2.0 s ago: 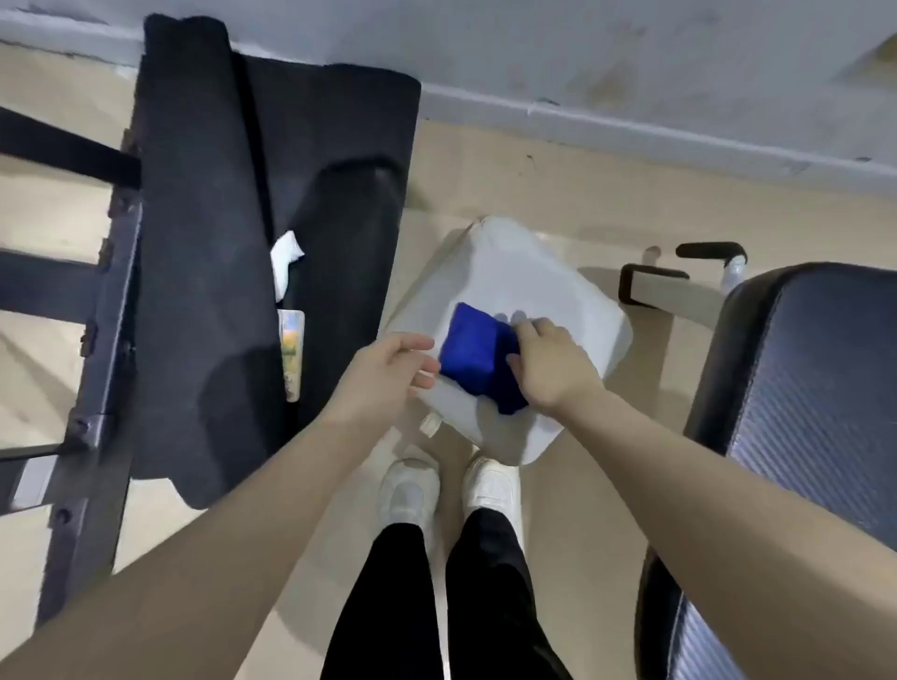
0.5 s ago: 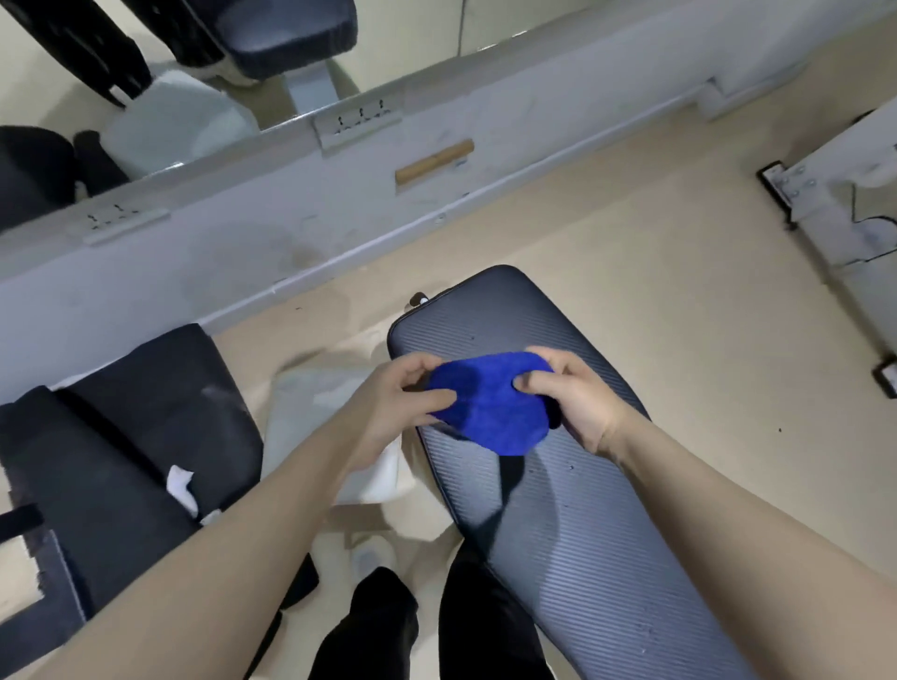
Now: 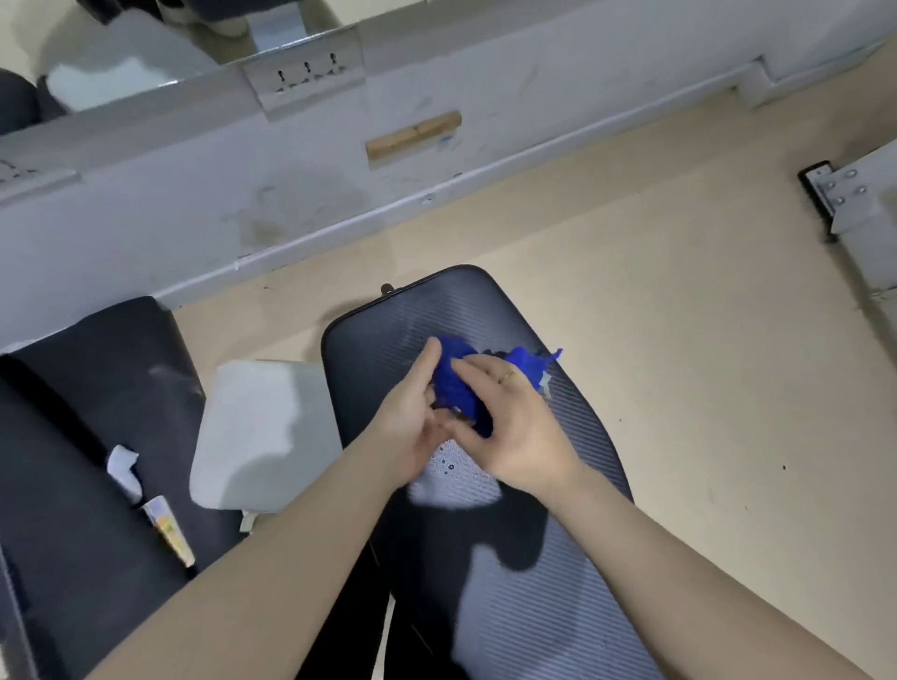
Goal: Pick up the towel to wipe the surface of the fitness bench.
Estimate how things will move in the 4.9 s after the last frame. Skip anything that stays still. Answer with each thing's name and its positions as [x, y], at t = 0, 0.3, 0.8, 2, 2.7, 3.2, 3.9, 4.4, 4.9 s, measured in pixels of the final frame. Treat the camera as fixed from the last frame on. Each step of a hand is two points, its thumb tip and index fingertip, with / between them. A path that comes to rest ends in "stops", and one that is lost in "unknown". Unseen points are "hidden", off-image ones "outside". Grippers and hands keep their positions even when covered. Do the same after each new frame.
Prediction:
blue towel: [469, 376] [464, 355] [481, 274] [395, 317] [351, 340] [374, 380] [372, 341] [394, 326] [444, 346]
left hand: [441, 345]/[481, 361] [449, 336]/[477, 342] [398, 344]/[367, 288] [343, 350]/[331, 307] [328, 365]/[335, 331] [353, 419]/[333, 344] [341, 427]/[335, 357] [357, 419]/[331, 357] [386, 428]/[325, 364]
right hand: [444, 416]/[447, 364] [465, 406]/[438, 349] [466, 288]/[470, 264] [399, 350]/[383, 316] [347, 368]/[329, 333] [376, 427]/[356, 387] [382, 379]/[358, 347] [396, 358]/[379, 328] [445, 384]/[428, 350]

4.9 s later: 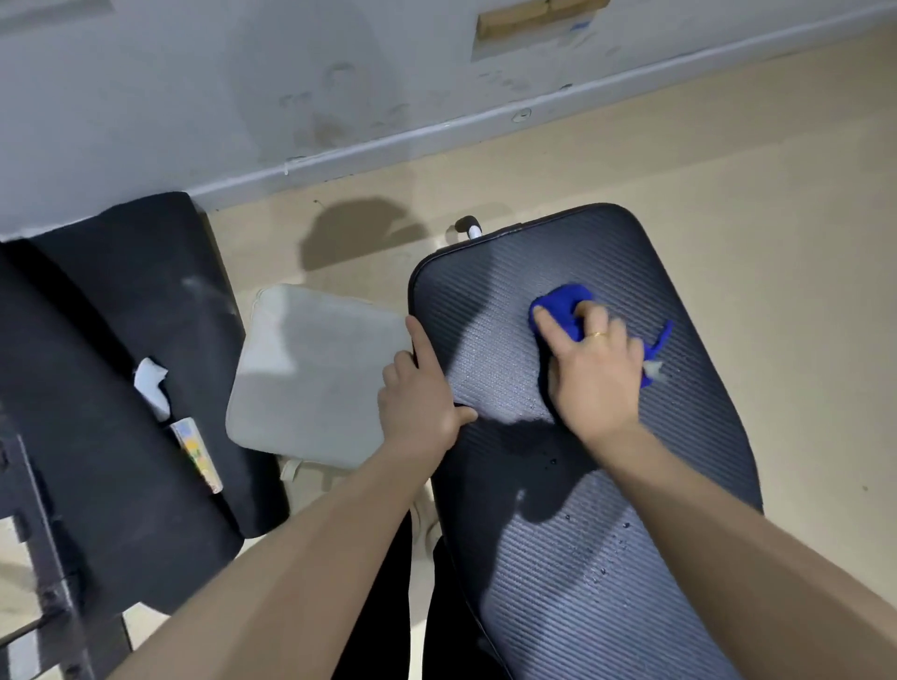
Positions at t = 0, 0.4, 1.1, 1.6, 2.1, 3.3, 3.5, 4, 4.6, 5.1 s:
blue towel: [565, 311] [611, 306] [615, 340] [647, 308] [667, 290] [494, 332] [501, 288] [444, 444] [464, 475] [519, 422]
left hand: [478, 404]/[411, 312] [519, 419]/[523, 325] [517, 393]/[524, 325] [512, 398]/[530, 332] [507, 400]/[531, 331] [436, 402]/[421, 347] [409, 376]/[427, 342] [389, 410]/[397, 390] [437, 463]/[425, 402] [454, 469]/[424, 403]
right hand: [557, 359]/[543, 314] [600, 343]/[596, 298] [615, 387]/[597, 342] [656, 354]/[622, 306] [669, 338]/[642, 287] [511, 380]/[476, 340] [494, 331]/[474, 278] [456, 502]/[418, 467] [478, 519]/[443, 481] [525, 457]/[499, 418]

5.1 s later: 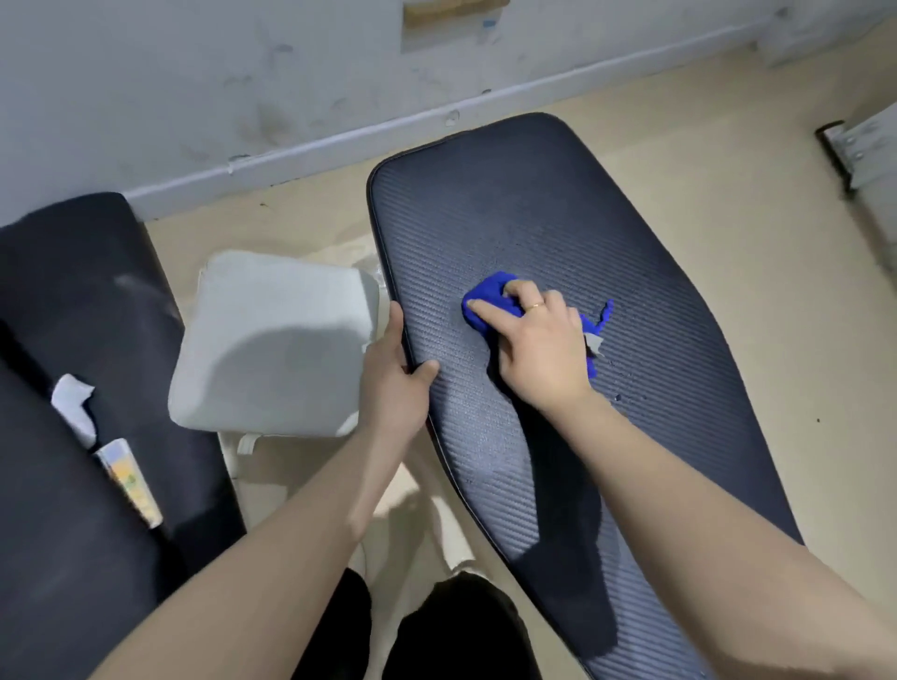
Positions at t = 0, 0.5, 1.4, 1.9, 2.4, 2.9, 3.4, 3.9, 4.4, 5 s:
blue towel: [495, 301] [510, 268] [505, 262] [607, 290] [646, 287] [590, 322] [546, 342] [529, 366] [542, 361] [565, 377]
left hand: [436, 364]/[396, 305] [439, 360]/[400, 297] [437, 355]/[399, 301] [520, 368]/[508, 317] [570, 410]/[551, 321] [571, 409]/[552, 321] [510, 369]/[528, 350] [466, 401]/[420, 357] [454, 377]/[396, 352] [499, 397]/[460, 349]
right hand: [507, 336]/[474, 305] [521, 295]/[492, 268] [506, 290]/[488, 253] [604, 319]/[586, 284] [643, 311]/[626, 279] [593, 349]/[569, 315] [561, 368]/[521, 345] [548, 390]/[507, 369] [551, 384]/[519, 351] [563, 400]/[544, 373]

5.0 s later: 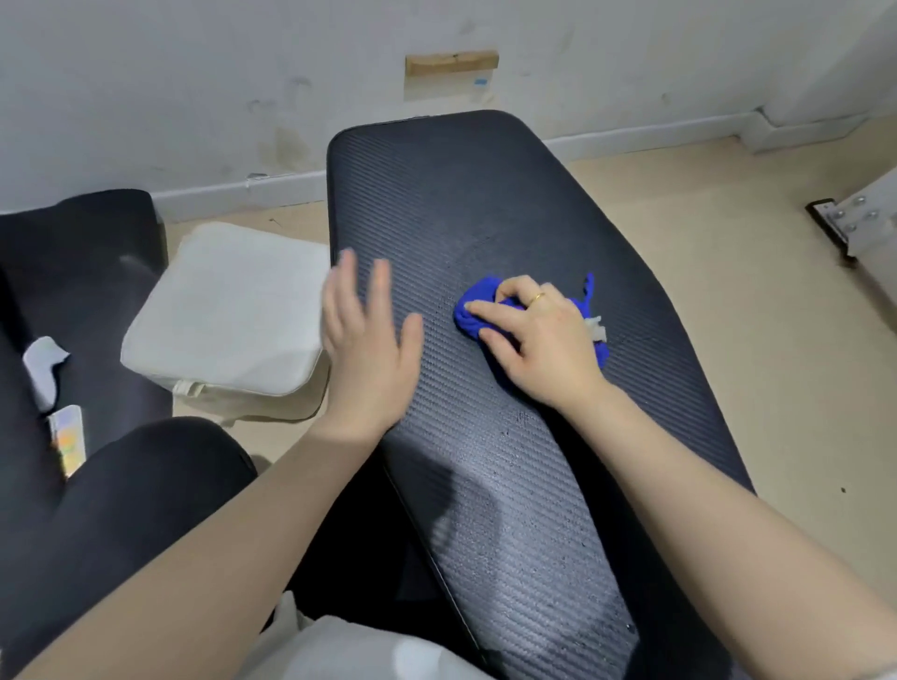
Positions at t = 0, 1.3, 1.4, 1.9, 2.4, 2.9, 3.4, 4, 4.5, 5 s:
blue towel: [488, 308] [655, 321] [638, 335] [612, 309] [430, 363] [390, 404] [396, 459] [457, 408] [408, 391] [539, 409]
left hand: [411, 311]/[379, 265] [554, 408]/[512, 326] [556, 415]/[517, 329] [556, 412]/[518, 326] [367, 338]/[352, 306] [348, 359]/[353, 331] [355, 361]/[353, 335] [387, 408]/[364, 360] [354, 398]/[380, 383] [401, 457]/[373, 408]
right hand: [482, 327]/[470, 310] [648, 327]/[651, 302] [624, 359]/[615, 330] [599, 325]/[593, 299] [434, 396]/[411, 375] [391, 434]/[364, 418] [396, 483]/[379, 469] [457, 425]/[443, 394] [405, 420]/[387, 386] [531, 431]/[522, 398]

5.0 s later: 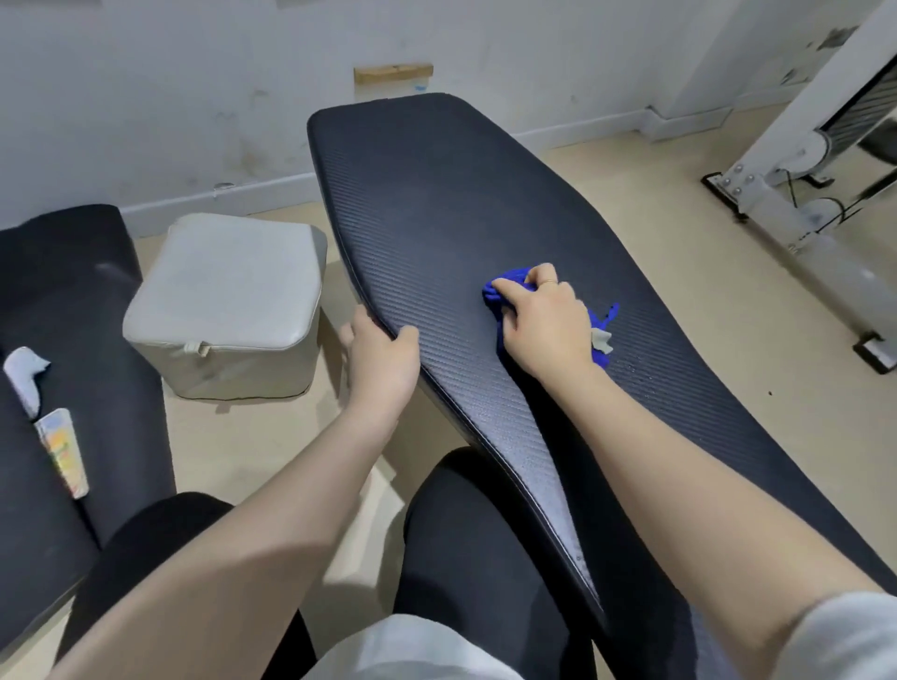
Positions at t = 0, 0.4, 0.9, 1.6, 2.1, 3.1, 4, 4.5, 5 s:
blue towel: [514, 287] [543, 272] [602, 294] [603, 263] [539, 248] [493, 384] [512, 408] [576, 423] [568, 411]
left hand: [415, 320]/[382, 306] [451, 336]/[394, 267] [555, 348]/[519, 293] [566, 357]/[534, 293] [524, 315]/[508, 280] [426, 353]/[387, 332] [452, 390]/[408, 361] [452, 385]/[406, 357] [453, 384]/[395, 360]
right hand: [511, 304]/[500, 285] [544, 287]/[535, 272] [598, 311]/[586, 292] [604, 262]/[593, 248] [539, 256]/[526, 236] [517, 412]/[472, 401] [521, 440]/[490, 413] [593, 445]/[556, 418] [577, 440]/[542, 408]

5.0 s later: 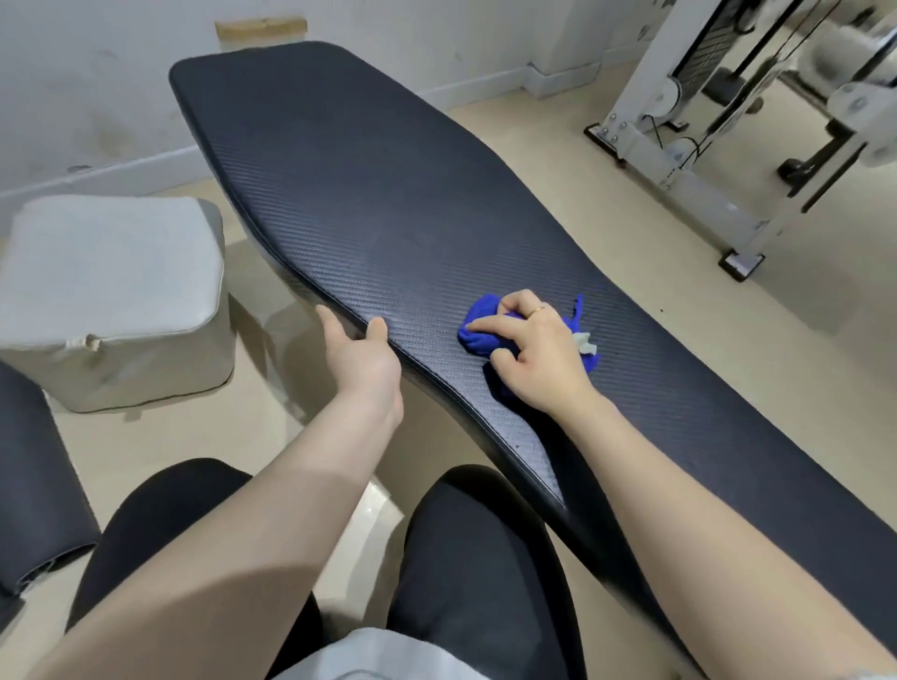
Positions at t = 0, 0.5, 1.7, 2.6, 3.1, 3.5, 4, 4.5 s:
blue towel: [491, 325] [495, 293] [534, 318] [551, 440] [552, 410] [566, 421] [579, 374] [622, 312]
left hand: [380, 321]/[317, 311] [428, 327]/[355, 345] [398, 332]/[350, 333] [434, 404]/[422, 400] [449, 394]/[423, 381] [445, 386]/[425, 377] [515, 384]/[442, 379] [501, 380]/[420, 388]
right hand: [502, 348]/[468, 329] [511, 306]/[475, 283] [554, 340]/[519, 325] [574, 455]/[532, 469] [571, 421]/[535, 428] [592, 440]/[544, 435] [598, 389]/[552, 378] [633, 319]/[601, 311]

